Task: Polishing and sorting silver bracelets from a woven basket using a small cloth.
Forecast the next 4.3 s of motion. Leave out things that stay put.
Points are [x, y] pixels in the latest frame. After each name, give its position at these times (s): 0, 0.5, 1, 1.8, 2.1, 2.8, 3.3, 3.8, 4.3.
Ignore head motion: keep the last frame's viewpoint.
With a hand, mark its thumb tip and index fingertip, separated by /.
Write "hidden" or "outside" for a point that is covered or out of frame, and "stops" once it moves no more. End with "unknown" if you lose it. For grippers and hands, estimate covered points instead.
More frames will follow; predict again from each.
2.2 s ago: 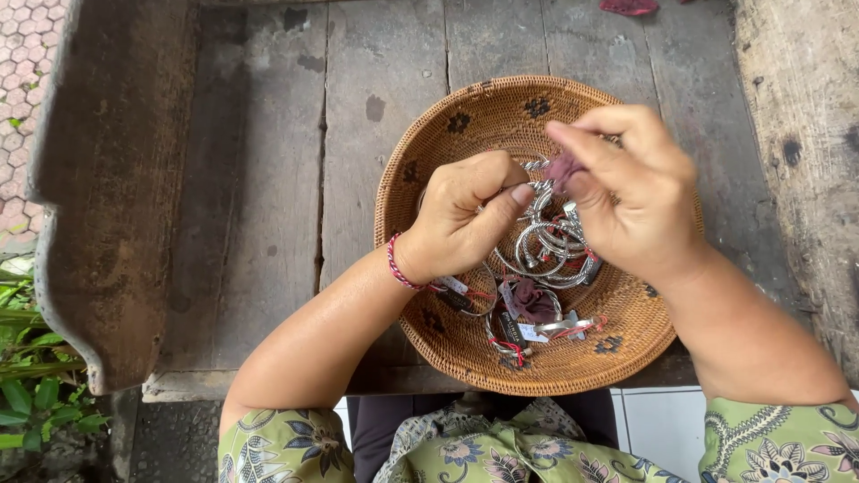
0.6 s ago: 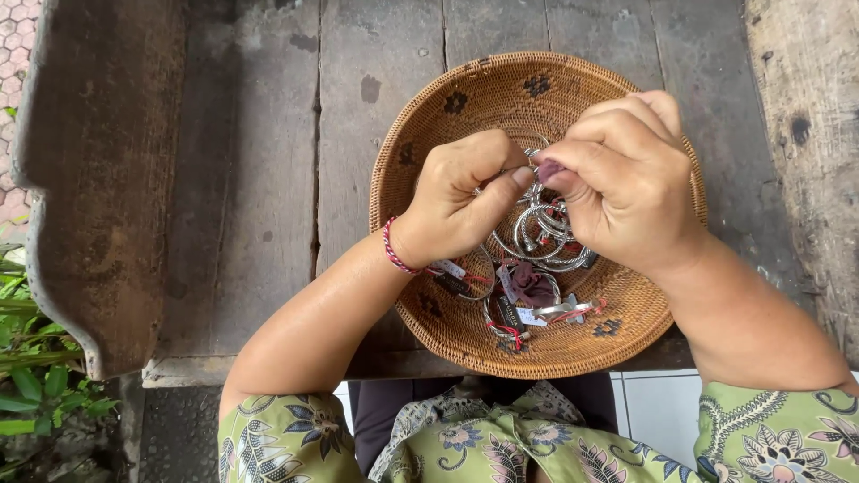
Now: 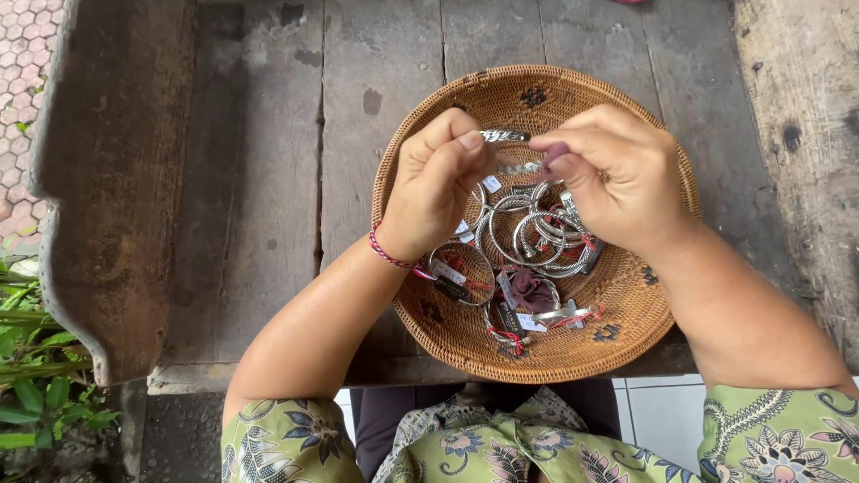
twisted silver cuff bracelet: [511, 150] [573, 129] [537, 135] [542, 166] [554, 149] [540, 147] [547, 149] [545, 150] [537, 145]
small purple polishing cloth: [556, 158] [595, 125] [564, 160] [577, 157] [599, 129] [547, 165] [581, 139] [557, 157] [548, 166]
left hand: [475, 137]/[468, 163] [560, 223]/[562, 151] [518, 174]/[530, 183] [529, 174]/[547, 167] [523, 172]/[529, 180] [531, 182]/[505, 199] [520, 171]/[532, 165] [517, 172]/[531, 170] [527, 179]/[540, 182]
right hand: [548, 159]/[535, 143] [607, 110]/[586, 155] [550, 179]/[531, 141] [586, 146]/[572, 167] [615, 120]/[577, 115] [536, 169]/[531, 140] [591, 141]/[569, 110] [565, 158]/[545, 132] [541, 158]/[530, 135]

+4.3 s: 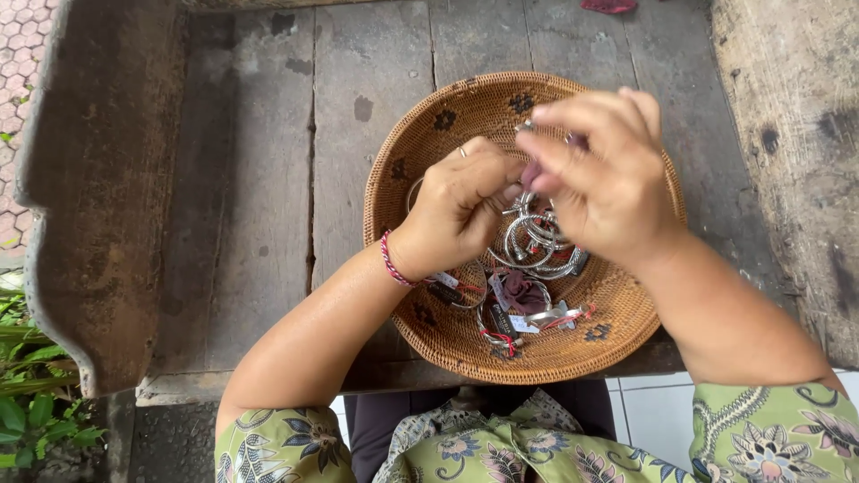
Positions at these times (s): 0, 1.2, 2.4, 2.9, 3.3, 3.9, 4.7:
twisted silver cuff bracelet: [526, 150] [539, 159] [526, 155] [523, 161] [525, 160] [517, 170] [520, 167]
small purple polishing cloth: [537, 170] [568, 141] [547, 157] [527, 181] [528, 180] [547, 171] [544, 167]
left hand: [517, 183]/[530, 186] [518, 183]/[533, 190] [508, 176]/[506, 192] [513, 179]/[502, 198] [514, 180]/[505, 199] [489, 172]/[491, 192] [500, 168]/[494, 189]
right hand: [530, 162]/[519, 140] [573, 140]/[552, 115] [539, 164]/[534, 140] [519, 183]/[514, 163] [521, 187]/[516, 164] [541, 171]/[529, 168] [532, 176]/[528, 164]

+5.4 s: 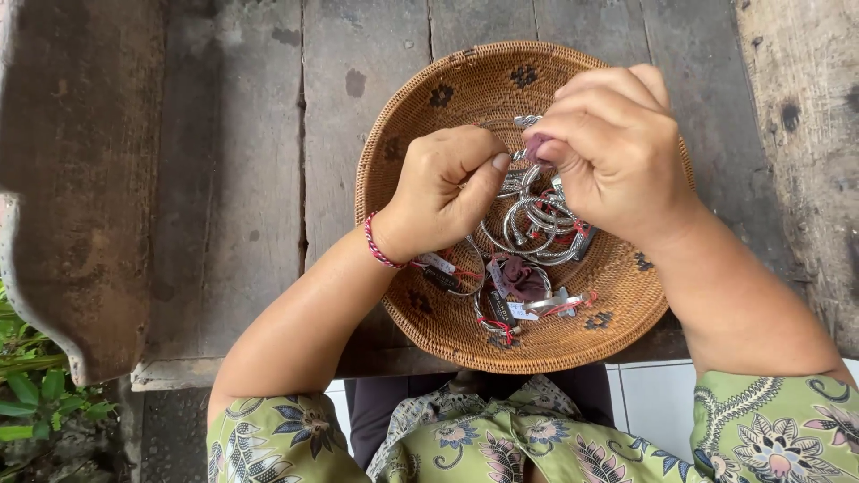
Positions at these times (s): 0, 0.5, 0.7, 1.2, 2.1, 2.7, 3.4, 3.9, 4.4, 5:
small purple polishing cloth: [537, 148] [532, 143] [530, 149] [529, 151] [522, 153] [552, 124] [540, 129] [546, 142] [530, 154] [542, 126]
left hand: [503, 155]/[488, 182] [507, 160]/[493, 184] [507, 161]/[489, 185] [502, 155]/[484, 184] [500, 153]/[484, 178] [496, 149]/[482, 178] [496, 148]/[470, 179] [480, 142]/[479, 179] [514, 165]/[475, 196] [504, 153]/[468, 183]
right hand: [535, 144]/[532, 137] [532, 141]/[529, 135] [532, 155]/[516, 122] [513, 168]/[502, 141] [515, 148]/[506, 132] [558, 120]/[542, 101] [543, 130]/[531, 113] [552, 146]/[532, 143] [524, 158]/[513, 136] [539, 137]/[537, 110]

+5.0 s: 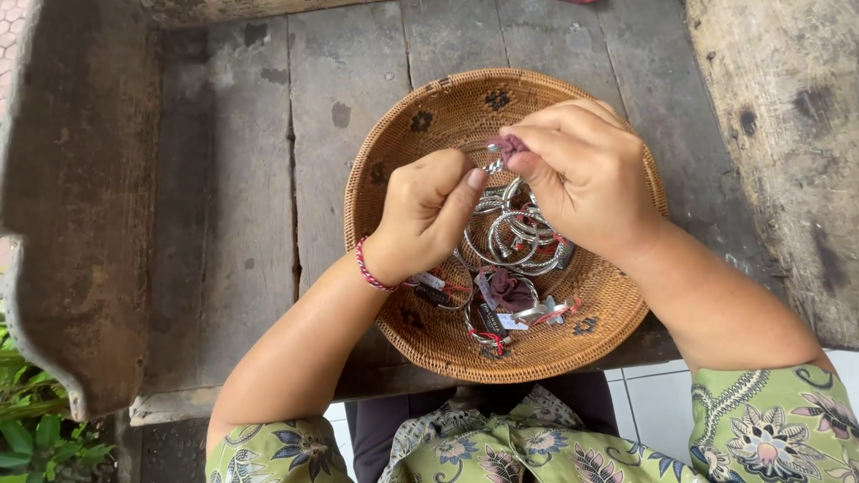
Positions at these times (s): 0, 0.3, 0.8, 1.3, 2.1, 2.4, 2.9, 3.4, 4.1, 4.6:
twisted silver cuff bracelet: [491, 162] [489, 168] [483, 174] [479, 173] [495, 163] [492, 163] [489, 159] [493, 168] [477, 185] [474, 191]
small purple polishing cloth: [511, 149] [507, 153] [497, 178] [501, 177] [513, 152] [510, 154] [501, 168] [507, 170] [519, 168] [515, 173]
left hand: [479, 175]/[448, 204] [471, 174]/[432, 209] [477, 174]/[446, 207] [484, 178]/[444, 212] [490, 183]/[488, 193] [488, 180]/[482, 193] [491, 181]/[462, 203] [491, 188]/[459, 211] [410, 246]/[454, 280] [425, 404]/[488, 430]
right hand: [508, 159]/[506, 134] [510, 158]/[499, 146] [491, 191]/[487, 168] [492, 191]/[495, 172] [509, 148]/[506, 151] [504, 158]/[499, 142] [492, 173]/[488, 159] [508, 178]/[503, 166] [519, 173]/[516, 177] [515, 178]/[510, 178]

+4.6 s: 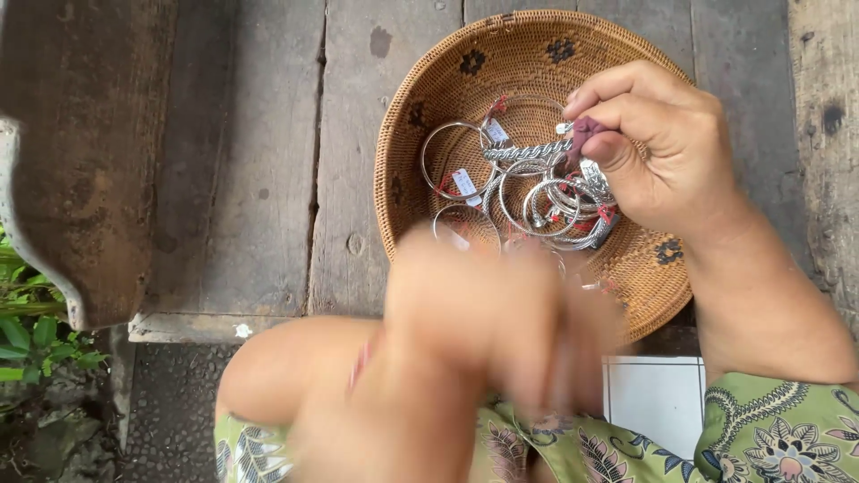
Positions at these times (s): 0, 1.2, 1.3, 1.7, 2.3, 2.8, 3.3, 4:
twisted silver cuff bracelet: [533, 150] [532, 132] [535, 132] [539, 143] [542, 149] [534, 159] [543, 96] [538, 139]
small purple polishing cloth: [585, 136] [549, 152] [554, 148] [566, 137] [569, 137] [551, 164] [584, 122] [586, 170]
left hand: [472, 382]/[524, 413] [533, 173]/[511, 187] [519, 175]/[518, 188] [532, 174]/[522, 179] [531, 175]/[501, 195] [535, 185]/[502, 201] [506, 127]/[471, 103] [514, 186]/[495, 205]
right hand: [589, 141]/[575, 141] [538, 168]/[540, 150] [545, 157]/[546, 144] [558, 138]/[557, 137] [569, 137]/[556, 123] [548, 174]/[533, 147] [573, 132]/[581, 122] [601, 147]/[586, 131]

